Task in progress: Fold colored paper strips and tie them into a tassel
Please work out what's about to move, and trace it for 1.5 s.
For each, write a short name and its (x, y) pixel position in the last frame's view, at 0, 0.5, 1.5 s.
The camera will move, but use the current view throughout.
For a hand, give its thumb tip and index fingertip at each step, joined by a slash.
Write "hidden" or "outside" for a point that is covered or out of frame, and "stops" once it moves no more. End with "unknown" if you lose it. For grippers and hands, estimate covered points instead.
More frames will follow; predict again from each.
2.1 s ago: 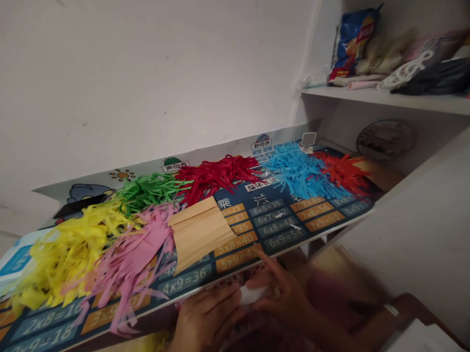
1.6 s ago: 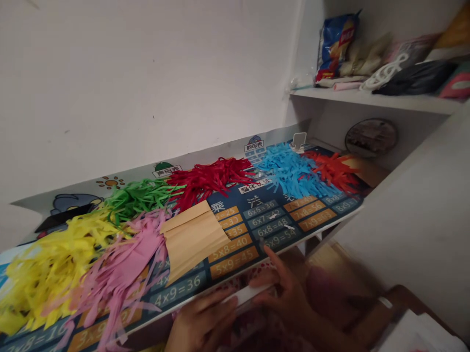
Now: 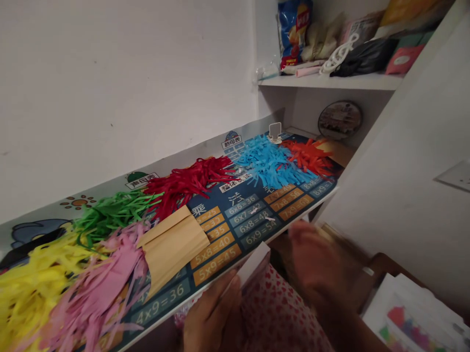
folded white paper: (252, 267) (257, 271) (256, 276)
left hand: (231, 298)/(236, 281) (236, 311)/(243, 290) (238, 318)/(248, 294)

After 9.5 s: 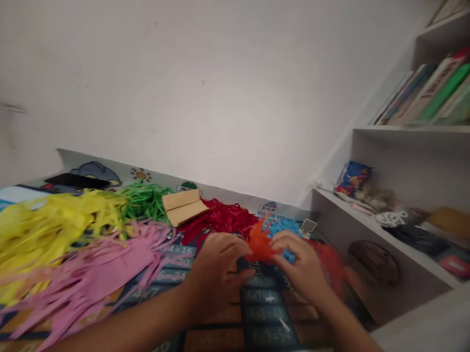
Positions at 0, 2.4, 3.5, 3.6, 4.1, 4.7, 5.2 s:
orange fringed paper sheet: (261, 246) outside (218, 305) (222, 299) (220, 287) stops
left hand: (255, 266)/(252, 255) outside (217, 318)/(226, 303) (218, 316)/(225, 303) (205, 278)/(203, 287) (204, 277)/(198, 288) (204, 274)/(199, 282)
right hand: (271, 249)/(274, 253) outside/(138, 338) unknown

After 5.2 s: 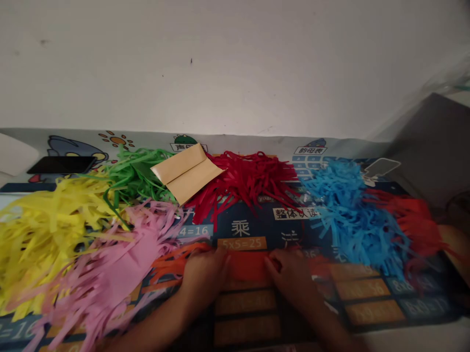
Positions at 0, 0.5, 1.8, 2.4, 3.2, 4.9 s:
orange fringed paper sheet: (246, 267) (246, 265) (243, 257) (244, 257) (240, 254) (240, 255)
left hand: (225, 255)/(222, 261) (233, 284)/(229, 277) (224, 250)/(220, 260) (228, 259)/(228, 262) (229, 256)/(229, 256) (228, 256)/(233, 259)
right hand: (268, 257)/(271, 267) (265, 281)/(256, 279) (265, 252)/(270, 261) (262, 266)/(261, 263) (252, 256)/(250, 256) (249, 260)/(251, 260)

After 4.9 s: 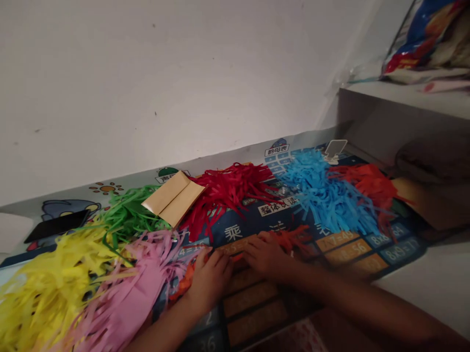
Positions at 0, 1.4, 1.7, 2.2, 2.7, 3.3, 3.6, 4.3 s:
orange fringed paper sheet: (237, 258) (245, 265) (246, 293) (244, 291) (238, 304) (230, 322) (235, 315) (230, 310)
left hand: (227, 263)/(233, 264) (241, 266)/(246, 270) (240, 299)/(250, 290) (239, 282)/(246, 278) unknown
right hand: (245, 259)/(247, 260) (251, 275)/(252, 270) (247, 295)/(251, 296) (248, 260)/(253, 262) (289, 193)/(285, 195) (239, 294)/(238, 290) (242, 298)/(242, 299) (243, 294)/(244, 299)

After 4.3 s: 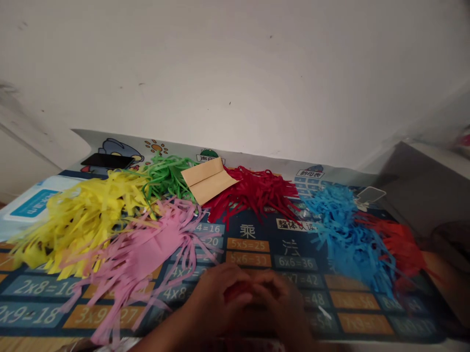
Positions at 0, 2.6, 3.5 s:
orange fringed paper sheet: (239, 292) hidden (240, 336)
right hand: (253, 284)/(251, 289) (398, 330)/(389, 335) (279, 283)/(274, 290)

